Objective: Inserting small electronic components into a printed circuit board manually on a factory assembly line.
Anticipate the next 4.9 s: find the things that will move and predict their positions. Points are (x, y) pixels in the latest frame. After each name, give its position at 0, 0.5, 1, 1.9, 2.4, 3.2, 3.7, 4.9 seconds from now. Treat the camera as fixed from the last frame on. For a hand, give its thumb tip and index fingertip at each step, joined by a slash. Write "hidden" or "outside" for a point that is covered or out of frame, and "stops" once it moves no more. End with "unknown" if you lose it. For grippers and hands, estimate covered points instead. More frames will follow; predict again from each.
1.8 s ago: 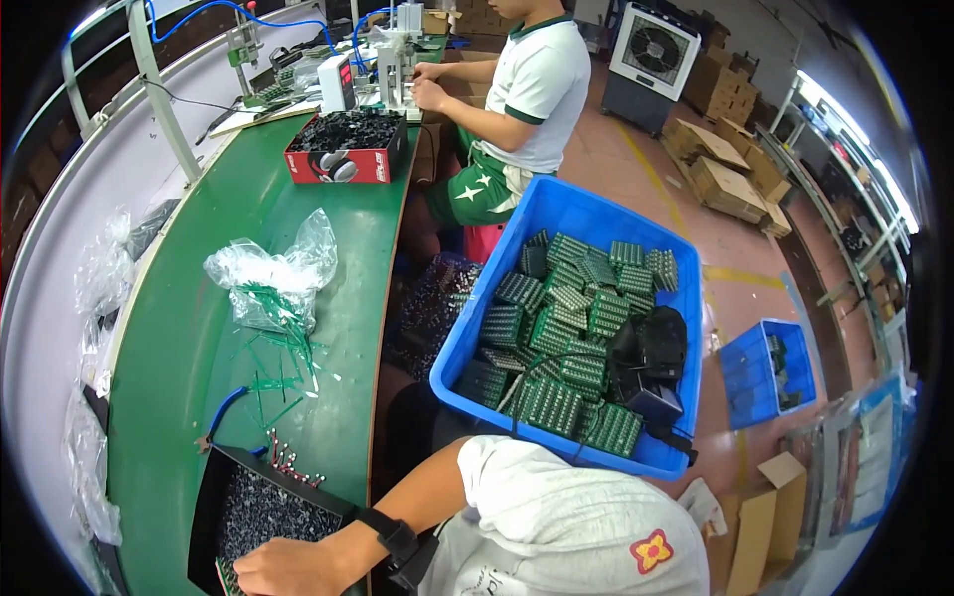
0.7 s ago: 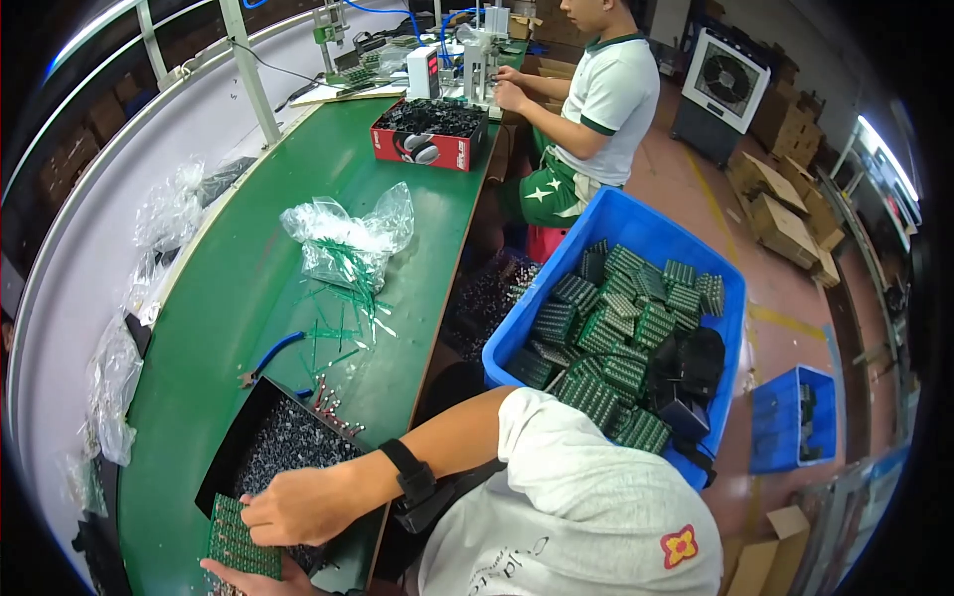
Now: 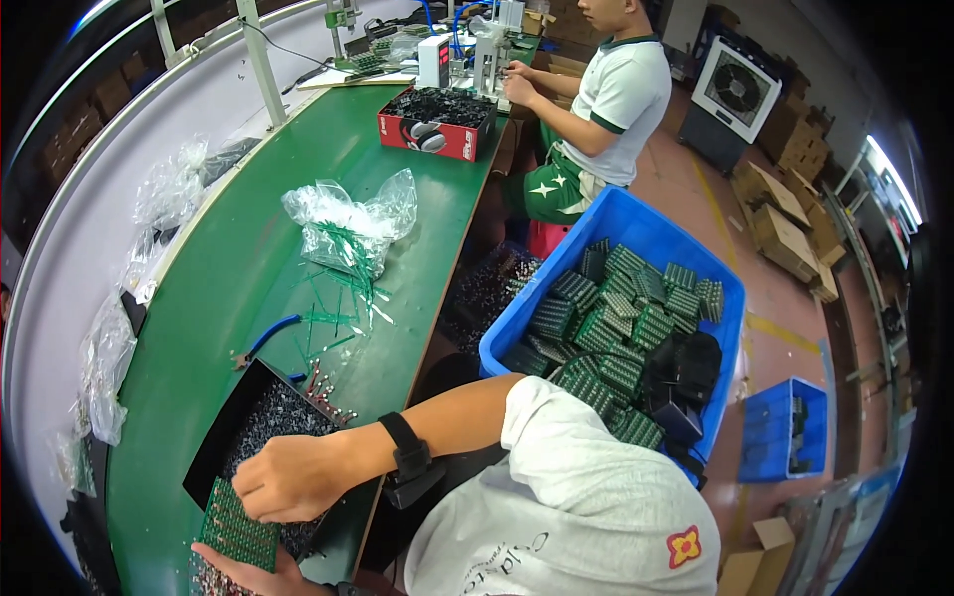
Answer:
green circuit board panel: (238, 526) (250, 527) (241, 496) (235, 492) (235, 499) (253, 492) (248, 489) (258, 486)
left hand: (195, 539)/(206, 503) (203, 523)/(226, 491) (179, 514)/(206, 469) (196, 529)/(208, 455) (179, 529)/(210, 459) (191, 507)/(235, 453) (191, 506)/(233, 452) (200, 504)/(250, 455)
right hand: (276, 525)/(264, 508) (262, 518)/(251, 507) (261, 473)/(247, 473) (260, 507)/(251, 500) (267, 505)/(254, 506) (278, 497)/(270, 502) (272, 507)/(267, 507) (306, 529)/(286, 528)

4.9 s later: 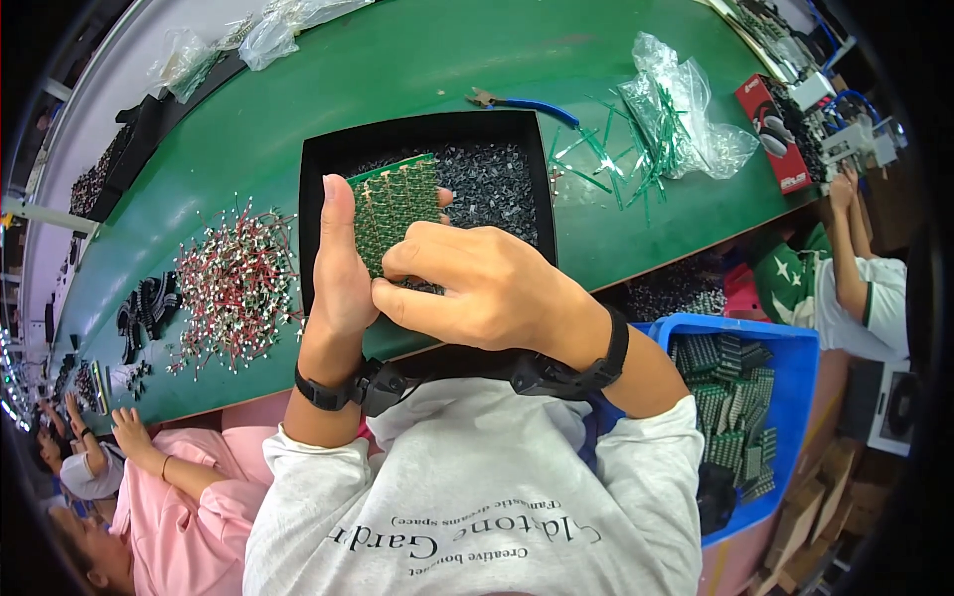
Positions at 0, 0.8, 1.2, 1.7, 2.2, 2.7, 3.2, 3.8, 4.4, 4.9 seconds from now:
green circuit board panel: (395, 216) (368, 223) (393, 214) (445, 228) (658, 166) (618, 190) stops
green circuit board panel: hidden hidden hidden hidden hidden hidden hidden hidden (773, 359) (679, 224)
left hand: (313, 176)/(430, 182) (268, 176)/(407, 153) (353, 253)/(383, 139) (495, 294)/(429, 138) (372, 289)/(359, 235) (479, 435)/(497, 391) (516, 379)/(537, 362) (501, 400)/(519, 373) (361, 339)/(345, 322) (330, 377)/(301, 263)
right hand: (410, 310)/(394, 292) (509, 197)/(496, 170) (485, 228)/(477, 178) (485, 230)/(459, 203) (681, 187)/(669, 171) (648, 229)/(655, 217) (717, 365)/(730, 357) (684, 357)/(710, 349) (762, 367)/(783, 368) (635, 285)/(707, 191)

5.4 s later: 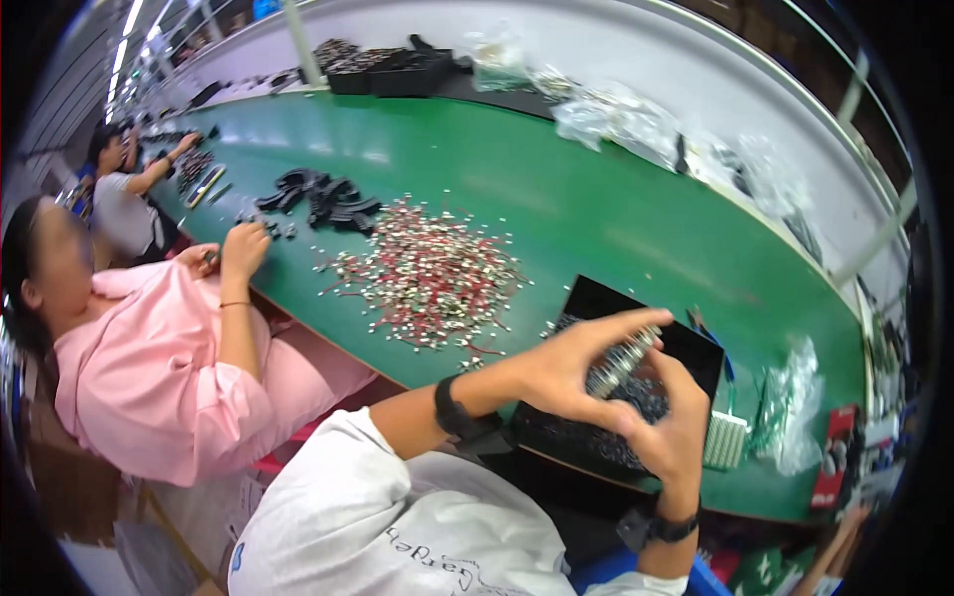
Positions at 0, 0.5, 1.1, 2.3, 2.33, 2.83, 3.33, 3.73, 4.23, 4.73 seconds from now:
green circuit board panel: (623, 362) (634, 386) (632, 397) (620, 372) (620, 367) (625, 372) (624, 374) (616, 361) (604, 349) (612, 357)
left hand: (627, 435)/(666, 312) (629, 449)/(679, 338) (625, 455)/(679, 358) (640, 384)/(639, 334) (639, 380)/(638, 330) (641, 383)/(647, 336) (639, 393)/(639, 318) (624, 365)/(638, 311) (613, 353)/(625, 295) (615, 374)/(626, 291)
right hand: (609, 406)/(646, 351) (656, 388)/(678, 360) (657, 395)/(673, 377) (658, 370)/(665, 368) (659, 373)/(667, 370) (645, 369)/(656, 360) (634, 362)/(640, 359) (638, 375)/(647, 365) (636, 383)/(644, 375) (624, 374)/(634, 366)

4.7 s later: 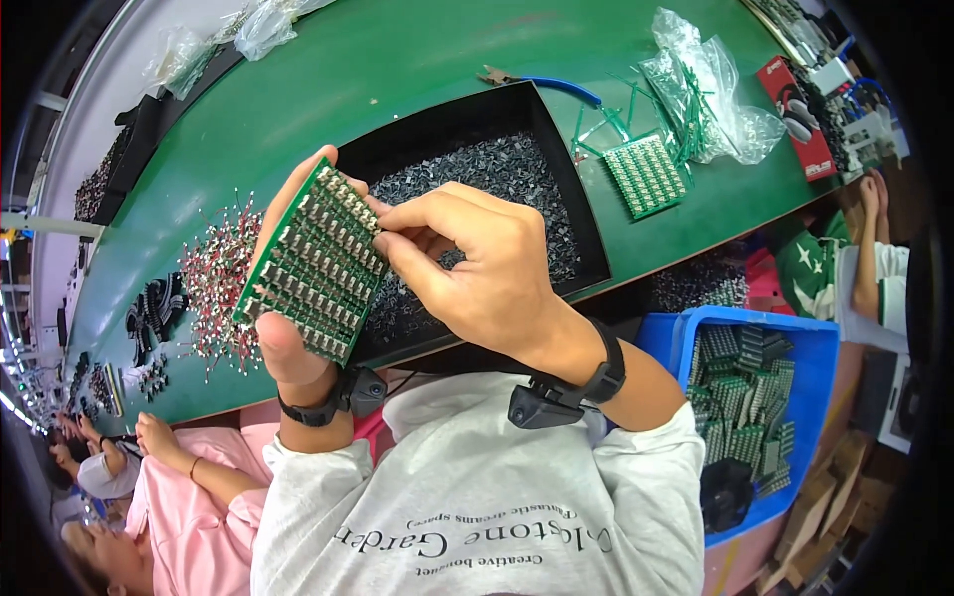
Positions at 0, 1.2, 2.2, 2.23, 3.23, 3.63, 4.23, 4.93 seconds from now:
green circuit board panel: (316, 261) (328, 286) (359, 290) (360, 287) (321, 270) (329, 274) (323, 273) (306, 274)
left hand: (246, 335)/(318, 157) (283, 391)/(340, 168) (338, 382)/(380, 182) (340, 381)/(379, 183) (212, 371)/(325, 166) (219, 399)/(322, 168) (216, 412)/(311, 160) (192, 400)/(300, 161)
right hand: (391, 237)/(391, 220) (359, 235)/(346, 209) (394, 238)/(389, 221) (394, 237)/(390, 221) (392, 249)/(394, 225) (401, 245)/(398, 228) (401, 259)/(398, 246) (413, 269)/(406, 253)

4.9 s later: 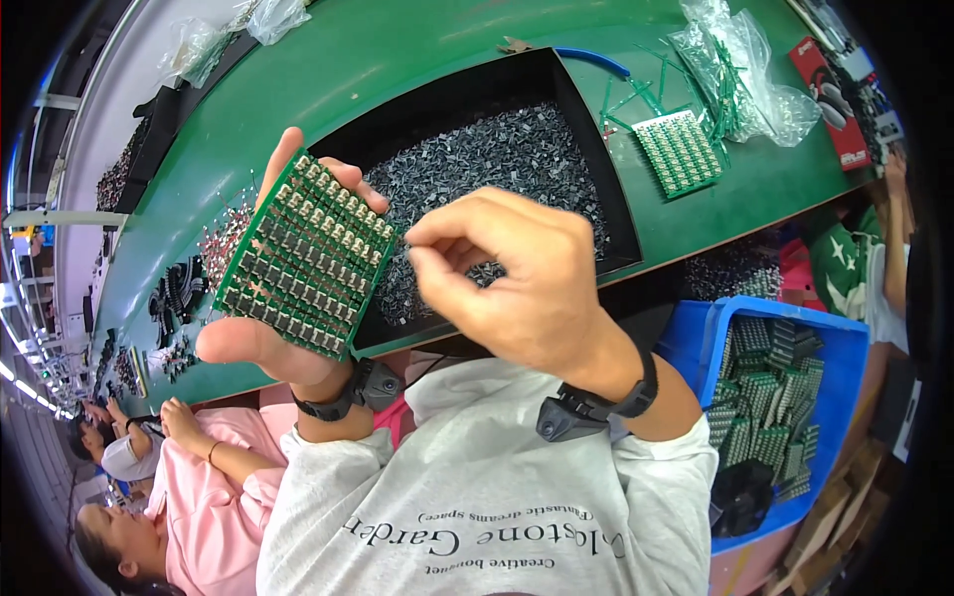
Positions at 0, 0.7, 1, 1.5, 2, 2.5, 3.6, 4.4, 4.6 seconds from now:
green circuit board panel: (309, 255) (309, 264) (319, 264) (333, 290) (326, 266) (340, 268) (334, 258) (304, 264) (308, 261)
left hand: (191, 386)/(303, 138) (199, 410)/(309, 141) (206, 408)/(309, 145) (272, 379)/(353, 160) (232, 414)/(324, 143) (279, 393)/(340, 146) (219, 380)/(334, 148) (205, 396)/(290, 150) (199, 406)/(290, 144)
right hand: (425, 249)/(416, 231) (399, 258)/(398, 246) (420, 242)/(416, 210) (350, 261)/(341, 242) (412, 233)/(401, 211) (373, 256)/(371, 243) (376, 264)/(371, 249) (424, 249)/(421, 227) (385, 291)/(384, 270)

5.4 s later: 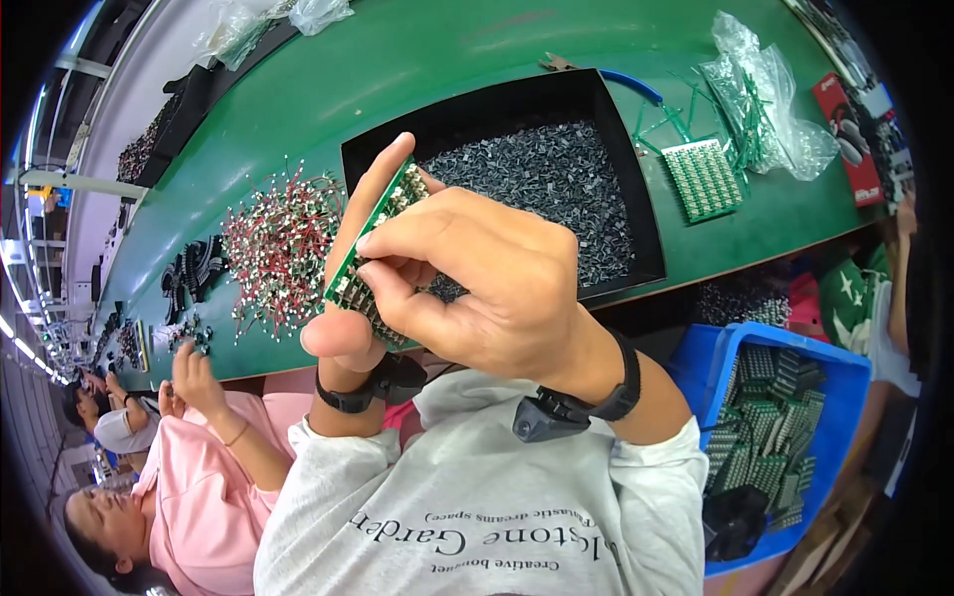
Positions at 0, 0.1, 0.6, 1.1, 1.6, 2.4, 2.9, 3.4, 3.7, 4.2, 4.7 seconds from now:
green circuit board panel: (373, 250) (371, 250) (356, 237) (346, 242) (341, 238) (359, 235) (367, 237) (365, 238) (367, 236) (370, 243) (371, 224)
left hand: (315, 299)/(396, 151) (283, 334)/(379, 146) (276, 334)/(375, 135) (247, 351)/(354, 139) (230, 345)/(344, 137) (283, 344)/(361, 132) (290, 351)/(362, 134) (284, 354)/(359, 137) (296, 350)/(356, 138) (282, 365)/(361, 142) (359, 253)/(370, 141)
right hand: (383, 260)/(378, 243) (407, 246)/(403, 231) (371, 267)/(363, 240) (398, 258)/(391, 230) (366, 276)/(368, 247) (388, 277)/(390, 259) (419, 266)/(411, 238) (415, 286)/(411, 246) (399, 286)/(396, 260) (442, 270)/(434, 256) (360, 300)/(349, 275)

